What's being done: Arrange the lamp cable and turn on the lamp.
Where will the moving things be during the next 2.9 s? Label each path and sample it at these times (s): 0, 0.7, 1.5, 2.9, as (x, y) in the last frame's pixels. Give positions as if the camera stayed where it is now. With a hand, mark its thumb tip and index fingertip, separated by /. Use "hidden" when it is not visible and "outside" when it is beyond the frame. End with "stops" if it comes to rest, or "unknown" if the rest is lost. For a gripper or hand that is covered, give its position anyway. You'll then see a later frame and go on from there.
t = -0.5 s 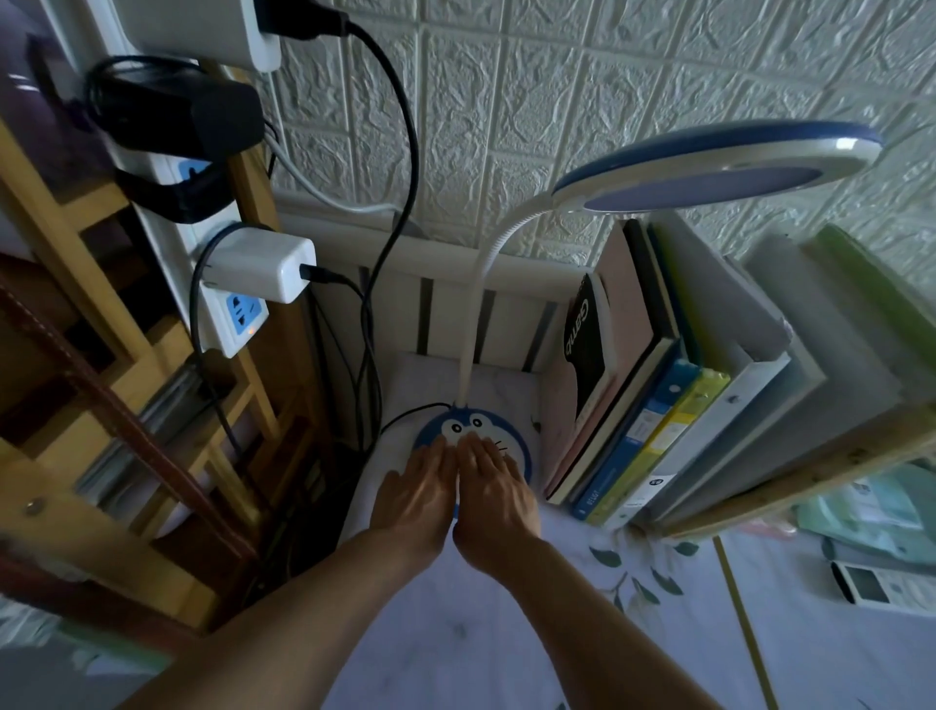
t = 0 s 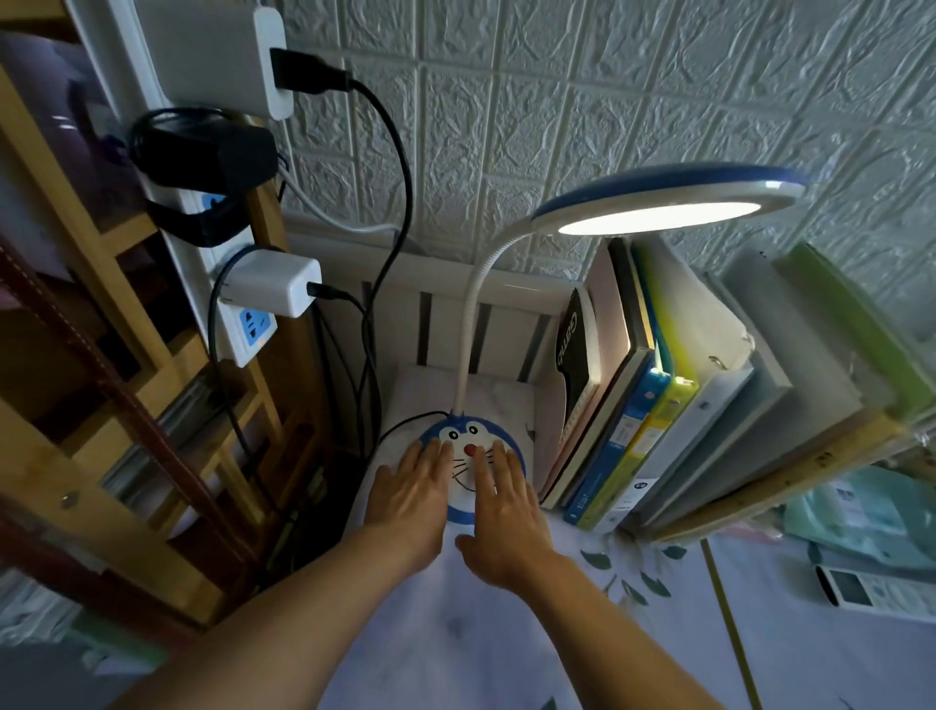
right hand: (455, 524)/(481, 437) (456, 518)/(463, 436) (468, 529)/(484, 437) (424, 520)/(462, 430)

